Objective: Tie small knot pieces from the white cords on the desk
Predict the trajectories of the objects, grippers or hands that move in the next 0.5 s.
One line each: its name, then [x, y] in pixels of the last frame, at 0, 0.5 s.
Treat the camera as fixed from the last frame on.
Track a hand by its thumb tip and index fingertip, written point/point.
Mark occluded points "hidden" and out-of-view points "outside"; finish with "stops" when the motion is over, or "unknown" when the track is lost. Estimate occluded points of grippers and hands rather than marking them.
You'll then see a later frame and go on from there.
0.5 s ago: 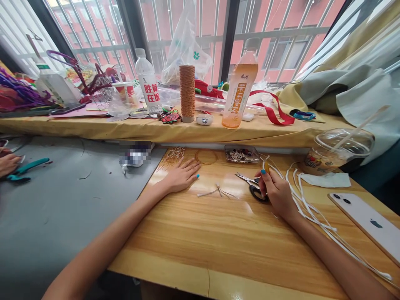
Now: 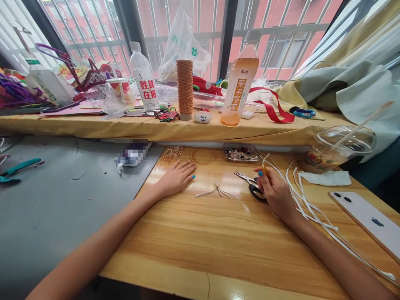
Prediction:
small yellow lighter: [265, 171] [239, 189]
left hand: [193, 176]/[197, 166] [208, 195]/[208, 190]
right hand: [259, 173]/[254, 173] [240, 192]/[233, 185]

